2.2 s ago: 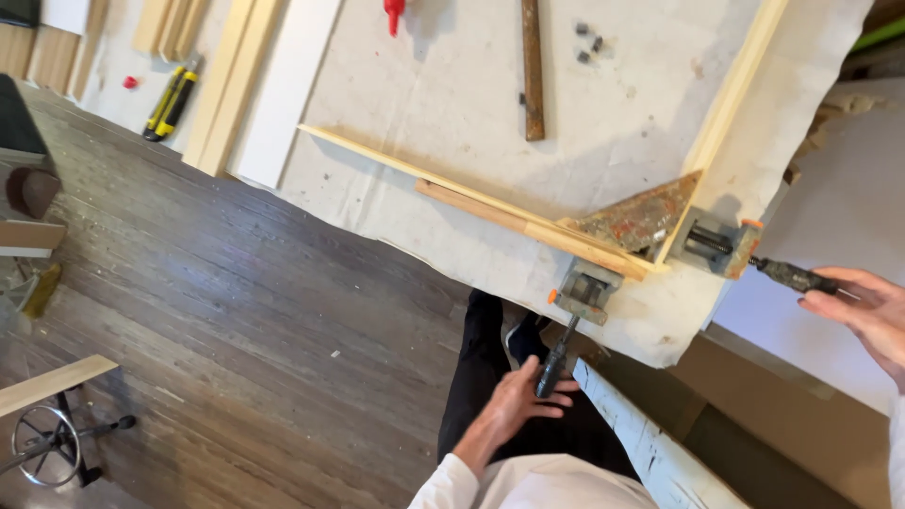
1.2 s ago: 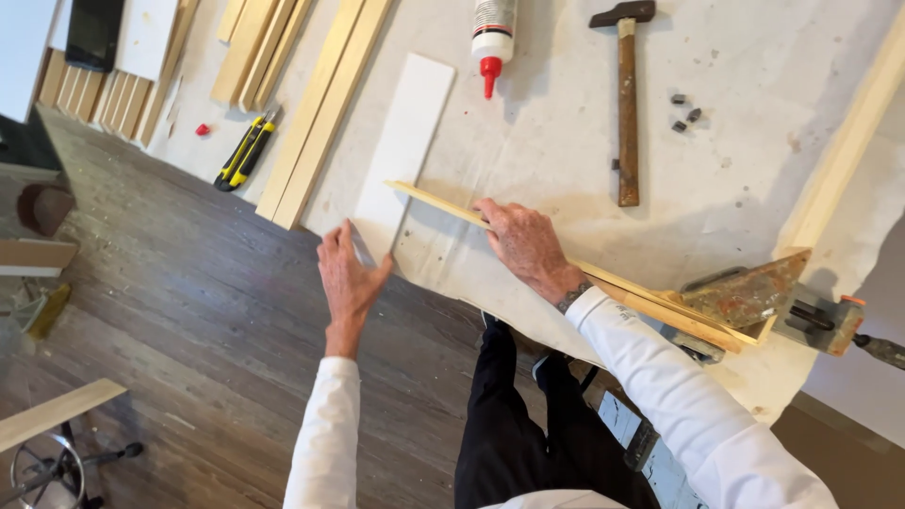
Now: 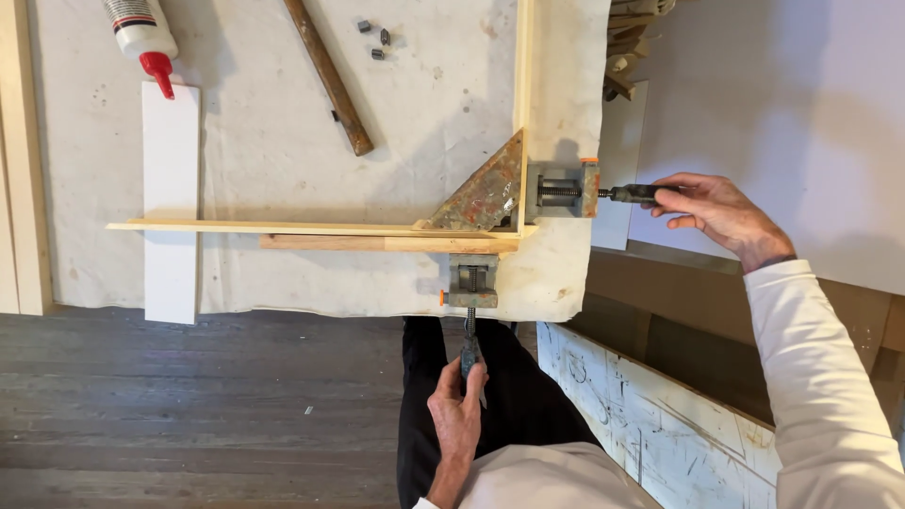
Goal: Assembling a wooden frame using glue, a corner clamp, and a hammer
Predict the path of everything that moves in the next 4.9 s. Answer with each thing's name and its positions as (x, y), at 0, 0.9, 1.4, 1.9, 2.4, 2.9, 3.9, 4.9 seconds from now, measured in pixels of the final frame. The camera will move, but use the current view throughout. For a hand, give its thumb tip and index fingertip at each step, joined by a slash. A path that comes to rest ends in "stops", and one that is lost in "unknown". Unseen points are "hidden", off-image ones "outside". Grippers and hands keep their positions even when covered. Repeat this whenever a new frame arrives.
L-shaped wooden frame piece: (520, 232) (520, 232) (520, 232) (520, 232) (520, 232) (526, 231) hidden outside
paint-stained triangular plate: (488, 192) (488, 192) (488, 192) (497, 169) (428, 148) stops
left hand: (477, 368)/(472, 356) (484, 373)/(467, 368) (449, 326)/(425, 311) (512, 209)/(473, 152) (474, 215)/(455, 183) (456, 256)/(442, 224) unknown
right hand: (659, 195)/(650, 192) (665, 178)/(661, 195) (675, 195)/(690, 154) (697, 188)/(700, 178) (568, 57)/(572, 47) (522, 45)/outside unknown

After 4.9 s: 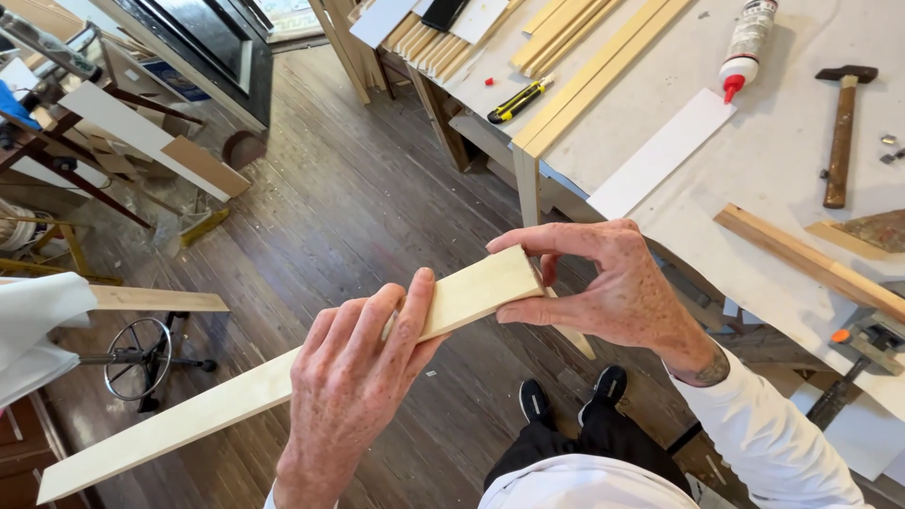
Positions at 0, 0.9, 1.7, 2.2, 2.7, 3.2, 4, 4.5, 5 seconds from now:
L-shaped wooden frame piece: (290, 379) (277, 412) (271, 416) (395, 258) (462, 172) (642, 58) (650, 71) (663, 64) (663, 64)
yellow and black utility knife: (519, 100) (519, 100) (519, 100) (519, 100) (519, 100) (519, 100) (519, 100) (519, 100) (607, 137)
left hand: (449, 319)/(425, 276) (432, 356)/(404, 312) (400, 357)/(367, 315) unknown
right hand: (498, 315)/(493, 251) (625, 272)/(592, 311) (511, 397)/(519, 353) (419, 391)/(370, 363) (501, 186)/(477, 159) (632, 70)/(636, 82) (632, 73)/(645, 92) (640, 70)/(652, 71) (680, 196)/(683, 159)

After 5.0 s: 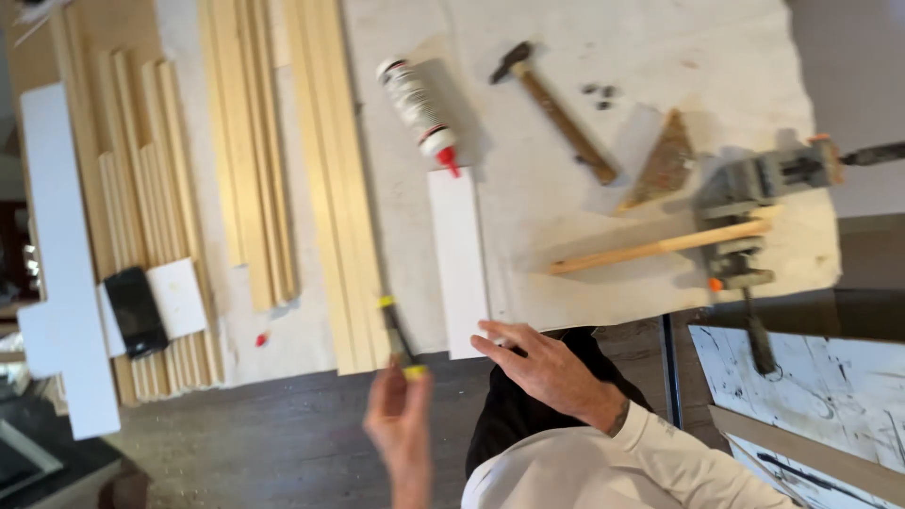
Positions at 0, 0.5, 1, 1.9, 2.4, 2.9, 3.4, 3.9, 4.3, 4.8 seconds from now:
yellow and black utility knife: (400, 341) (814, 278) (855, 288) outside (860, 239) (817, 259) (818, 250) (841, 232) (828, 238) (812, 239)
short wooden spacer stick: (659, 247) (659, 247) (659, 247) (621, 252) (603, 261) (595, 262) (592, 260) stops
left hand: (428, 376)/(400, 356) (785, 335)/(757, 303) (822, 344)/(800, 337) (635, 260)/(661, 230) (721, 258)/(712, 225) stops
right hand: (510, 354)/(480, 338) (852, 313)/(839, 316) (874, 281)/(847, 283) outside/(896, 240) (811, 220)/(815, 205) (779, 238)/(779, 223) (776, 236)/(771, 219) (789, 223)/(792, 205) (780, 225)/(783, 207) (777, 249)/(771, 223)

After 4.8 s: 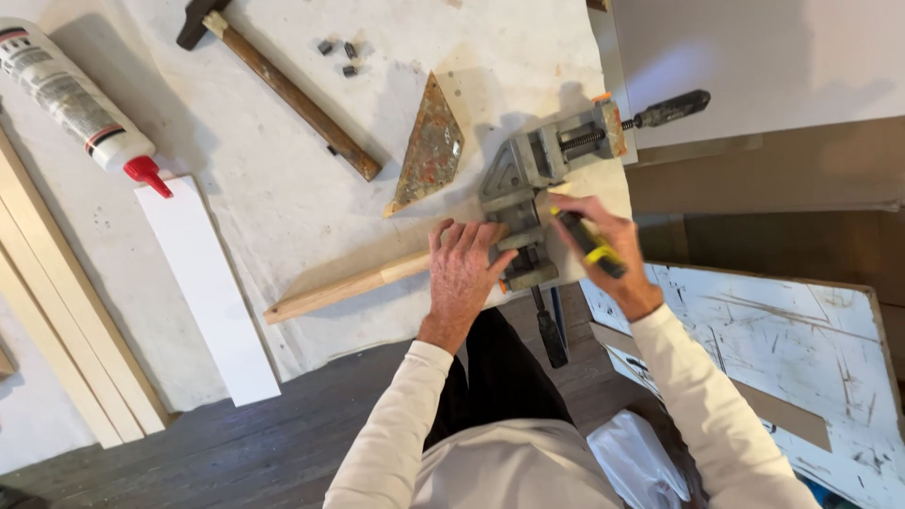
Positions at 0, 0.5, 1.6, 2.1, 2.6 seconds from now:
yellow and black utility knife: (585, 240) (593, 264) (164, 472) (85, 396) outside
short wooden spacer stick: (385, 273) (385, 272) (466, 217) stops
left hand: (514, 252)/(495, 229) (513, 257)/(495, 230) outside outside outside
right hand: (557, 250)/(554, 217) (559, 244)/(554, 225) (138, 495)/(148, 485) (91, 406)/(76, 408) outside

